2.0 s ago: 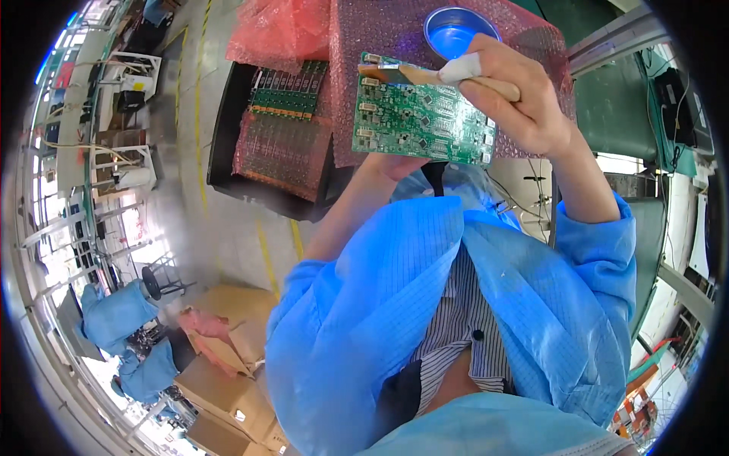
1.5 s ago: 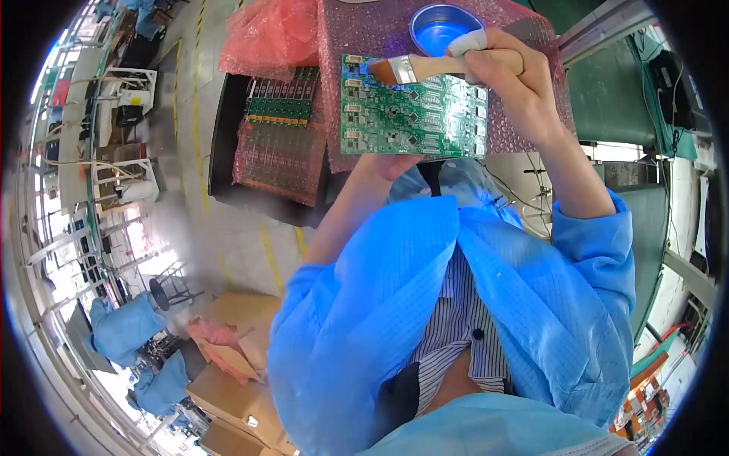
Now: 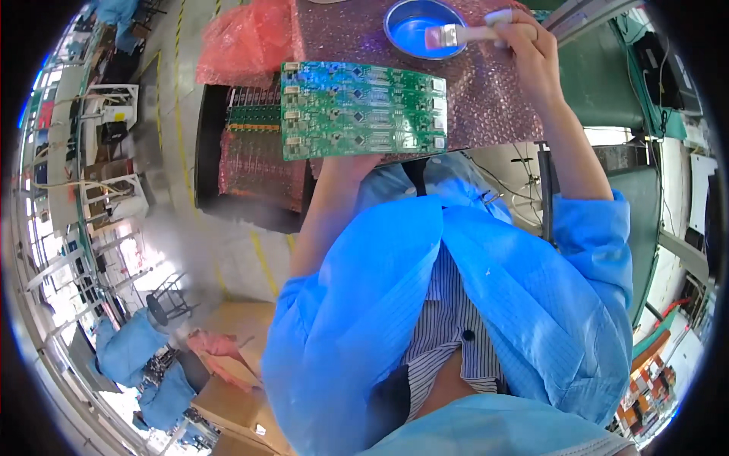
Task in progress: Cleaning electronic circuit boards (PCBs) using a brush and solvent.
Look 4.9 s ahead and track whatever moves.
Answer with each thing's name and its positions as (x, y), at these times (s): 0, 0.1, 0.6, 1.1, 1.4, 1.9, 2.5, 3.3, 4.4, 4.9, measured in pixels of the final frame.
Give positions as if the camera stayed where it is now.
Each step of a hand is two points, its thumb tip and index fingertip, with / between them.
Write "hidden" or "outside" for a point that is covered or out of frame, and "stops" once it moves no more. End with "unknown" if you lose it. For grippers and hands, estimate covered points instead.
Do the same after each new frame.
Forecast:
green circuit board panel: (363, 109) (368, 113) (374, 118) (386, 104) (397, 104) (391, 109) (388, 109) (376, 103) (377, 120) (379, 118)
wooden-handled flat brush: (475, 33) (475, 29) (478, 33) (476, 41) (398, 85) (414, 94) (421, 87) (445, 83) (469, 38) (501, 37)
left hand: (346, 109)/(375, 100) (350, 112)/(378, 104) (354, 114)/(384, 107) (368, 106)/(400, 98) (380, 96)/(416, 92) (380, 102)/(414, 98) (375, 106)/(406, 98) (364, 102)/(394, 92) (358, 121)/(385, 116) (362, 115)/(390, 111)
right hand: (496, 33)/(484, 28) (500, 22)/(490, 18) (496, 24)/(489, 20) (519, 44)/(505, 26) (444, 96)/(425, 79) (445, 94)/(428, 83) (448, 85)/(434, 78) (464, 77)/(447, 70) (481, 31)/(475, 30) (526, 29)/(518, 29)

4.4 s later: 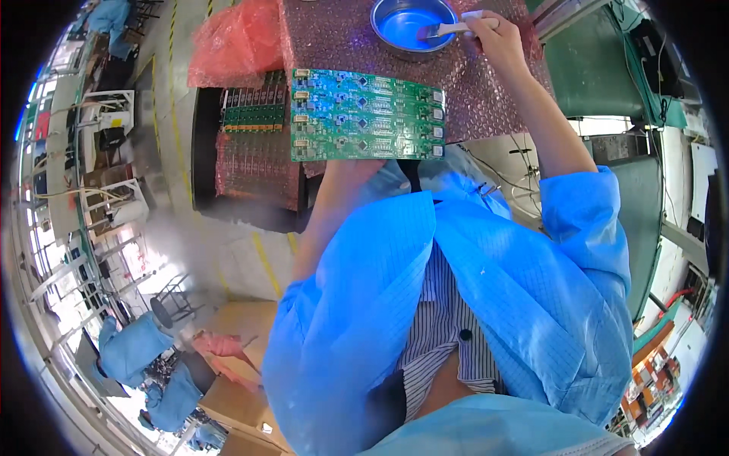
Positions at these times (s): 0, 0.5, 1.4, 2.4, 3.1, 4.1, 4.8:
green circuit board panel: (367, 115) (368, 113) (374, 98) (382, 98) (375, 92) (371, 77) (333, 3)
wooden-handled flat brush: (458, 27) (491, 25) (367, 126) (393, 104) (362, 149) (446, 80) outside
left hand: (348, 117)/(375, 111) (351, 110)/(380, 105) (369, 110)/(401, 97) (375, 99)/(407, 91) (375, 99)/(401, 99) (363, 78)/(395, 65) outside
right hand: (471, 21)/(464, 19) (516, 16)/(509, 17) (411, 132)/(393, 119) (428, 89)/(411, 87) (404, 168)/(380, 158) (481, 76)/(461, 68) outside

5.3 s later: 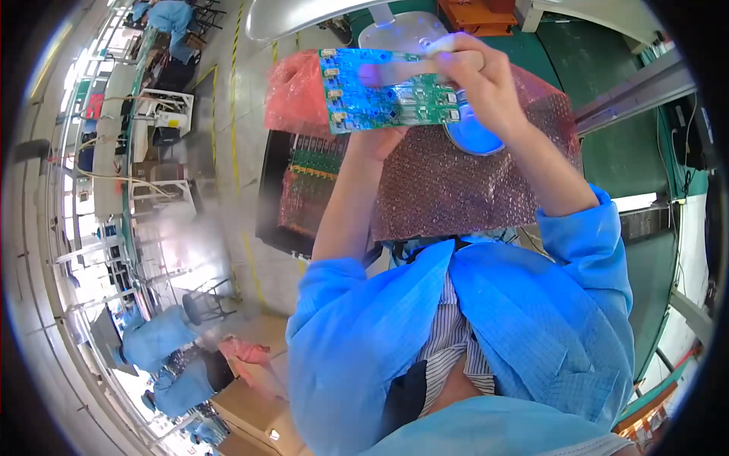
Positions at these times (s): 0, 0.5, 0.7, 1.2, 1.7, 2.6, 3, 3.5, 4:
green circuit board panel: (390, 91) (366, 85) (359, 86) (354, 92) (362, 111) (357, 121) (343, 118) (333, 115) (338, 117)
wooden-handled flat brush: (416, 68) (407, 85) (429, 79) (413, 101) (422, 79) (426, 63) (407, 98) (419, 108) (403, 134)
left hand: (377, 83)/(396, 74) (359, 82)/(372, 72) (348, 82)/(362, 72) (342, 85)/(359, 75) (344, 97)/(364, 80) (339, 105)/(361, 91) (326, 105)/(347, 90) (318, 109)/(337, 91) (325, 112)/(343, 97)
right hand: (451, 53)/(436, 47) (438, 74)/(423, 69) (443, 74)/(431, 70) (444, 86)/(431, 82) (448, 72)/(433, 65) (437, 59)/(428, 55) (433, 89)/(421, 81) (430, 105)/(417, 98) (431, 124)/(415, 118)

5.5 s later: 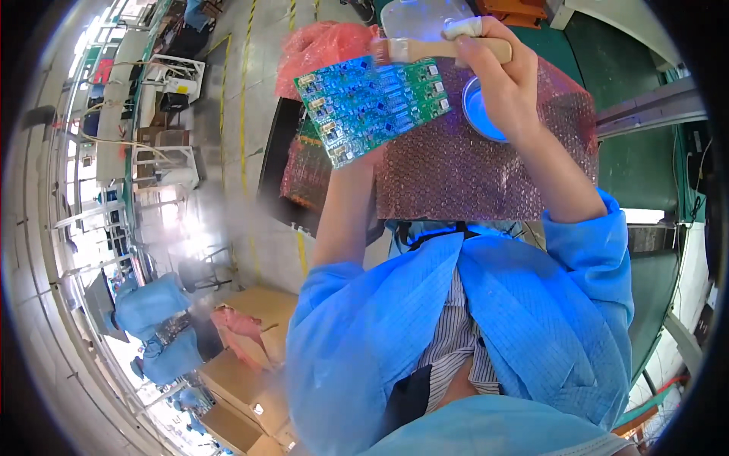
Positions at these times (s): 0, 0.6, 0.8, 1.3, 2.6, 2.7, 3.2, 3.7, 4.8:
green circuit board panel: (374, 106) (361, 104) (359, 103) (342, 101) (322, 107) (322, 105) (328, 115) (329, 112) (342, 121)
wooden-handled flat brush: (435, 49) (451, 52) (431, 53) (415, 72) (424, 85) (403, 105) (401, 85) (398, 93) (382, 79)
left hand: (345, 81)/(371, 65) (332, 86)/(357, 69) (331, 89)/(355, 71) (321, 88)/(340, 70) (298, 95)/(314, 74) (296, 97)/(313, 76) (303, 106)/(319, 83) (306, 107)/(322, 85) (307, 113)/(332, 84)
right hand: (455, 48)/(440, 39) (470, 43)/(458, 38) (459, 45)/(449, 42) (442, 59)/(430, 56) (442, 77)/(431, 71) (435, 90)/(421, 83) (428, 74)/(415, 70) (417, 87)/(408, 82) (412, 72)/(399, 63)

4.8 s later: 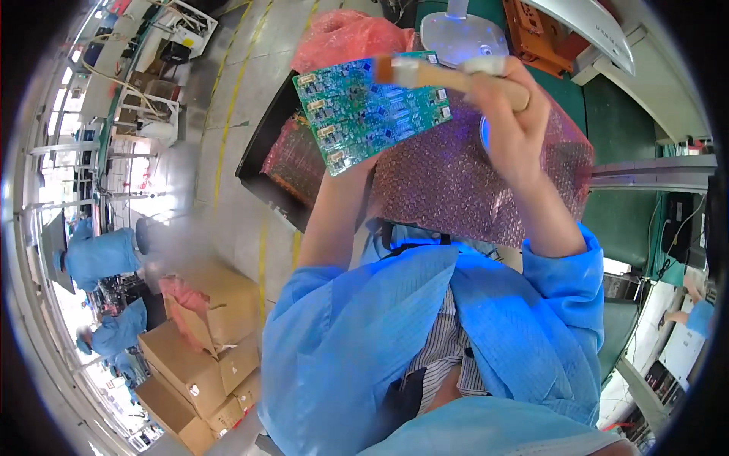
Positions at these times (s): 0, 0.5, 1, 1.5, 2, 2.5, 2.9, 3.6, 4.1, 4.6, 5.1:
green circuit board panel: (371, 107) (372, 108) (376, 110) (371, 102) (361, 98) (358, 96) (354, 107) (353, 111) (354, 109) (357, 114) (351, 114)
wooden-handled flat brush: (447, 79) (460, 59) (447, 72) (437, 107) (460, 109) (451, 121) (480, 94) (468, 68) (483, 66) (462, 82) (478, 94)
left hand: (340, 89)/(373, 69) (337, 89)/(373, 72) (348, 85)/(383, 72) (355, 88)/(378, 73) (348, 96)/(367, 80) (338, 87)/(361, 72) (336, 87)/(364, 68) (337, 89)/(370, 69) (329, 89)/(367, 68) stops
right hand: (477, 83)/(467, 71) (476, 56)/(470, 49) (479, 73)/(467, 61) (461, 107)/(449, 98) (482, 109)/(469, 99) (474, 123)/(463, 114) (505, 93)/(495, 88) (494, 65)/(485, 58) (504, 73)/(497, 60) (477, 83)/(469, 73) (498, 98)/(490, 89)

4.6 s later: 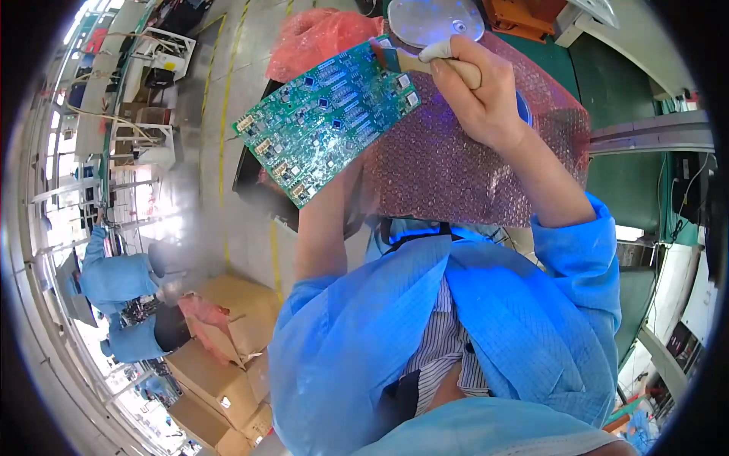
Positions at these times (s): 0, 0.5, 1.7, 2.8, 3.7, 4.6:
green circuit board panel: (326, 117) (322, 118) (312, 119) (309, 125) (619, 205) (631, 191)
wooden-handled flat brush: (424, 65) (445, 75) (438, 114) (448, 126) (647, 298) (619, 278)
left hand: (292, 105)/(325, 73) (297, 101)/(328, 75) (342, 107)/(333, 75) (283, 115)/(305, 88) (613, 207)/(624, 192) (547, 232)/(546, 236)
right hand: (440, 63)/(430, 54) (467, 75)/(456, 67) (459, 109)/(448, 104) (468, 117)/(456, 112) (645, 333)/(650, 326) (628, 305)/(630, 296)

